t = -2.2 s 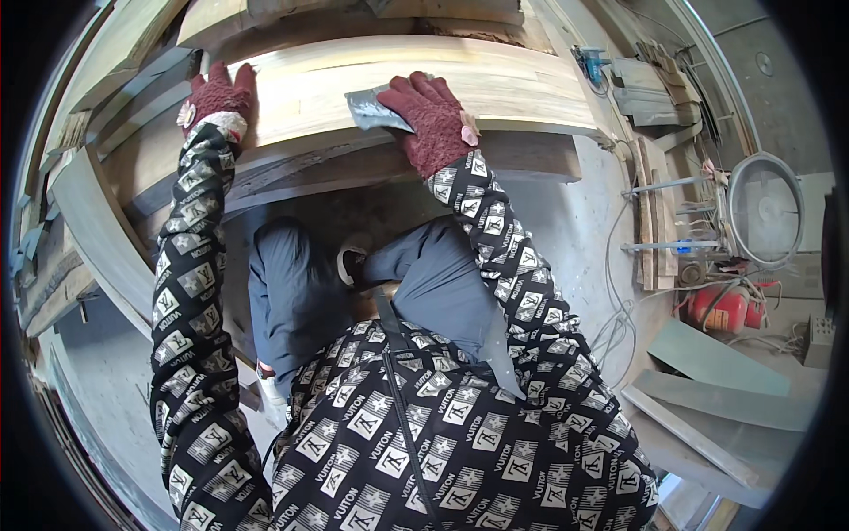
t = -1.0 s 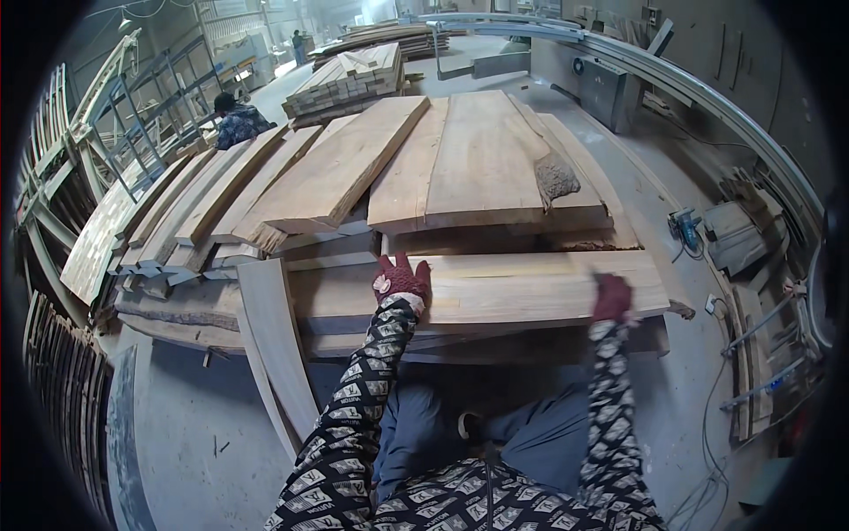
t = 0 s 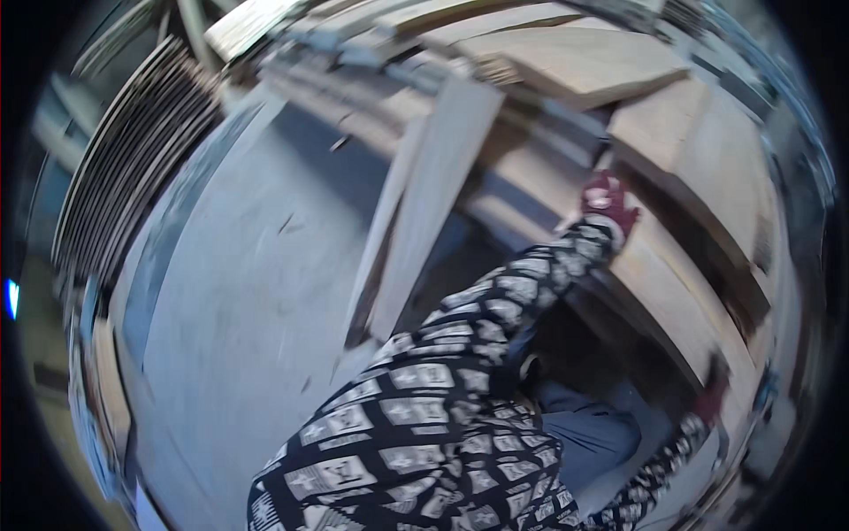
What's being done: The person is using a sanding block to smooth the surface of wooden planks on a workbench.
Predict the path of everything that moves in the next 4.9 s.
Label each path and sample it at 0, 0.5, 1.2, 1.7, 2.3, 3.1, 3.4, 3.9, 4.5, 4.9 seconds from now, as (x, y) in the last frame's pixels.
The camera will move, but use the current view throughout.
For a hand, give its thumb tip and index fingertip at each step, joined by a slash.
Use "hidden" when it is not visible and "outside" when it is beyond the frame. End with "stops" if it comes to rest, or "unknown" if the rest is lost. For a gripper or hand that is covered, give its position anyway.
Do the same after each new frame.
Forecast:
grey-blue sandpaper pad: (715, 368) (671, 306) (647, 270) (710, 344) (727, 377) (701, 344) (718, 380) (634, 296) (674, 331) (736, 416)
left hand: (638, 212)/(625, 183) (627, 210)/(612, 181) (621, 204)/(607, 174) (634, 208)/(620, 175) (635, 206)/(619, 175) (632, 204)/(615, 172) stops
right hand: (706, 371)/(717, 353) (670, 328)/(682, 304) (653, 293)/(658, 276) (706, 345)/(707, 340) (721, 384)/(722, 384) (695, 358)/(705, 347) (714, 391)/(724, 378) (630, 322)/(651, 294) (678, 357)/(690, 338) (728, 407)/(733, 404)

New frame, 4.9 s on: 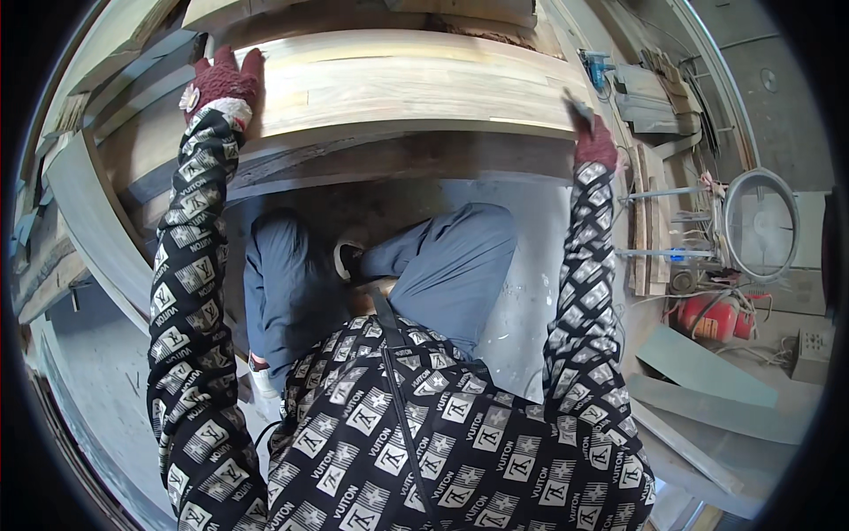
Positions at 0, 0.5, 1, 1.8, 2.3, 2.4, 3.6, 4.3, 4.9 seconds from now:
grey-blue sandpaper pad: (578, 110) (450, 66) (313, 76) (594, 90) (626, 87) (632, 91) (582, 56) (578, 79) (519, 74)
pale laminated wooden plank: (418, 80) (418, 80) (418, 80) (402, 80) (407, 92) (413, 93) (386, 58) (397, 80) (389, 84)
left hand: (247, 59)/(214, 55) (251, 61)/(218, 55) (229, 81)/(197, 77) (254, 159)/(247, 98) (229, 172)/(223, 124) (226, 173)/(219, 124) (164, 111)/(170, 110) (211, 80)/(201, 89) (234, 74)/(191, 82)
right hand: (559, 109)/(562, 103) (465, 77)/(452, 62) (351, 86)/(328, 67) (588, 98)/(595, 101) (634, 94)/(625, 91) (637, 95)/(627, 92) (578, 50)/(570, 55) (581, 76)/(583, 78) (507, 79)/(507, 68)

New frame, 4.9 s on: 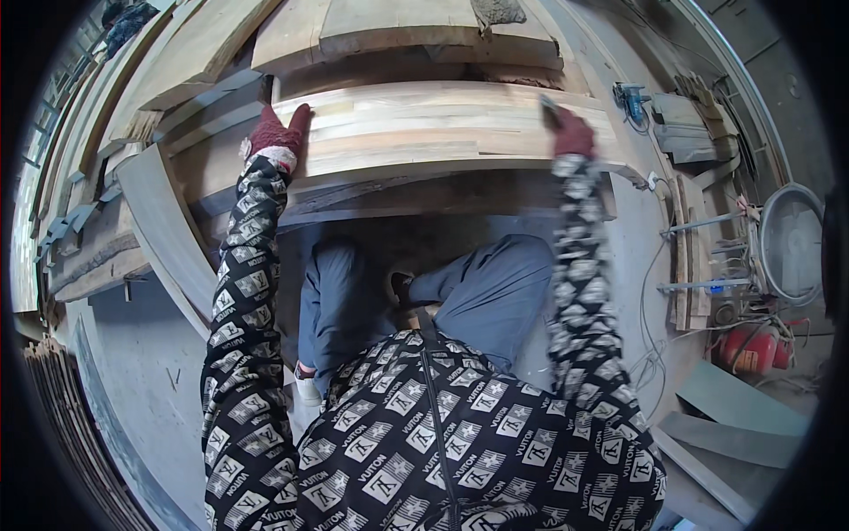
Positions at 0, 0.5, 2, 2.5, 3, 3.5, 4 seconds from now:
grey-blue sandpaper pad: (550, 112) (570, 136) (517, 88) (541, 84) (406, 111) (446, 98) (587, 129)
left hand: (296, 113)/(256, 116) (282, 111)/(263, 120) (279, 109)/(258, 119) (275, 112)/(254, 122) (276, 113)/(253, 122) (281, 108)/(256, 117) (278, 105)/(253, 114)
right hand: (539, 117)/(540, 107) (565, 150)/(560, 130) (538, 105)/(531, 90) (541, 97)/(537, 83) (438, 107)/(422, 92) (479, 113)/(471, 93) (587, 142)/(585, 129)

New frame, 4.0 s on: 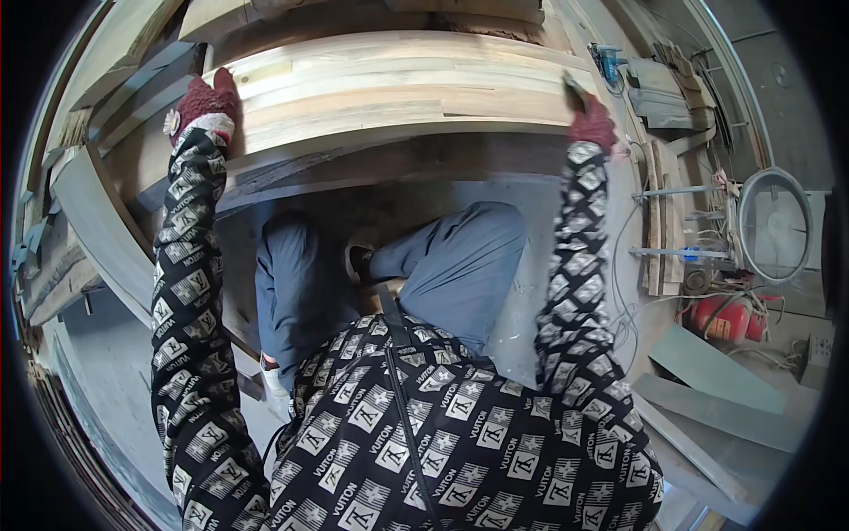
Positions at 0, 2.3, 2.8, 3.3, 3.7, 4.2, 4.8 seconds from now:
grey-blue sandpaper pad: (576, 93) (328, 135) (550, 87) (545, 88) (393, 76) (581, 52) (575, 62)
right hand: (575, 107)/(574, 92) (366, 139)/(364, 112) (547, 91)/(552, 87) (539, 97)/(536, 80) (435, 88)/(425, 61) (576, 57)/(577, 45) (563, 65)/(557, 52)

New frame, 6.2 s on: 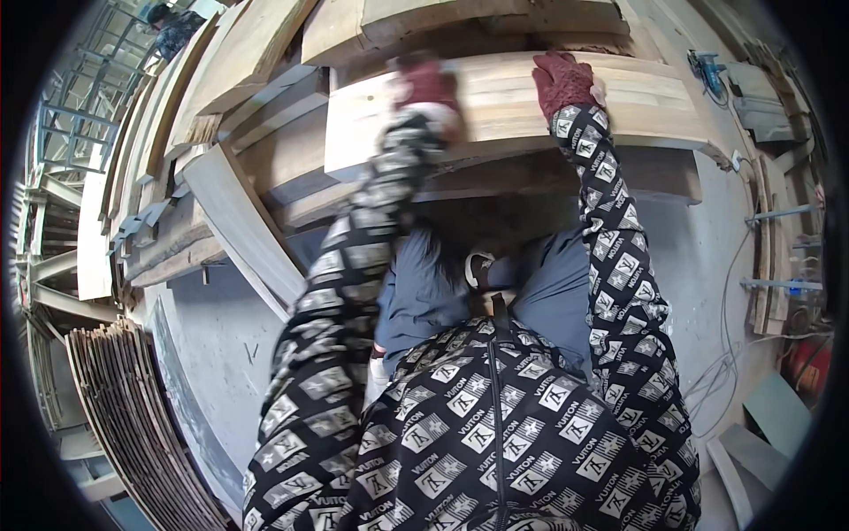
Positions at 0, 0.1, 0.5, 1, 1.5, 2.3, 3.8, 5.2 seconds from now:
grey-blue sandpaper pad: (415, 61) (508, 64) (343, 95) (422, 88) (414, 39) (379, 93) (337, 121) (340, 109)
left hand: (452, 79)/(449, 76) (518, 86)/(510, 79) (363, 103)/(356, 95) (474, 99)/(476, 74) (422, 48)/(416, 35) (355, 91)/(353, 69) (343, 136)/(342, 122) (369, 131)/(362, 109)

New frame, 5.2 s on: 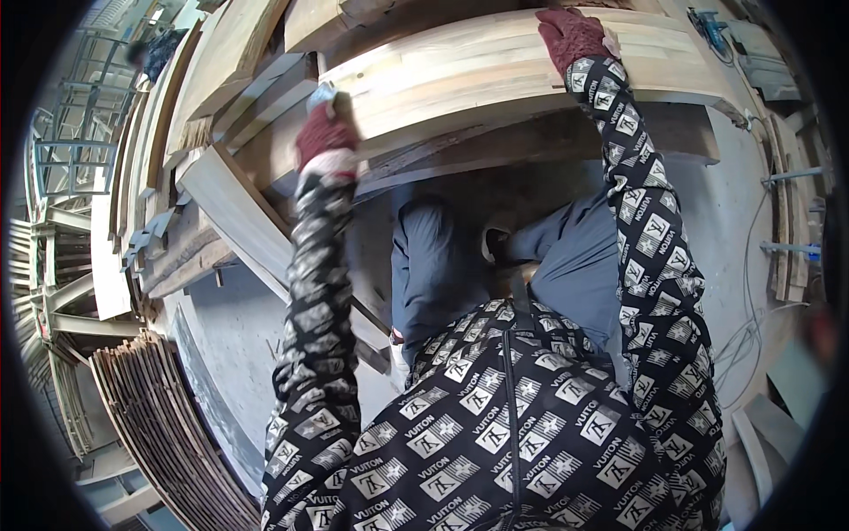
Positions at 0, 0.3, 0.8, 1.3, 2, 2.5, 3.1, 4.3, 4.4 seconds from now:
grey-blue sandpaper pad: (326, 101) (529, 69) (374, 53) (340, 88) (343, 110) (530, 72) (428, 102) (642, 38) (632, 34)
left hand: (359, 119)/(348, 97) (516, 106)/(530, 86) (401, 72)/(396, 58) (363, 118)/(358, 94) (353, 145)/(357, 116) (499, 88)/(517, 61) (409, 98)/(423, 76) (354, 72)/(337, 78) (353, 71)/(334, 77)
right hand: (550, 29)/(547, 17) (553, 35)/(551, 20) (551, 32)/(549, 18) (552, 29)/(549, 14) (550, 29)/(547, 15) (566, 37)/(545, 24) (449, 111)/(423, 86) (635, 51)/(633, 36) (633, 49)/(635, 36)

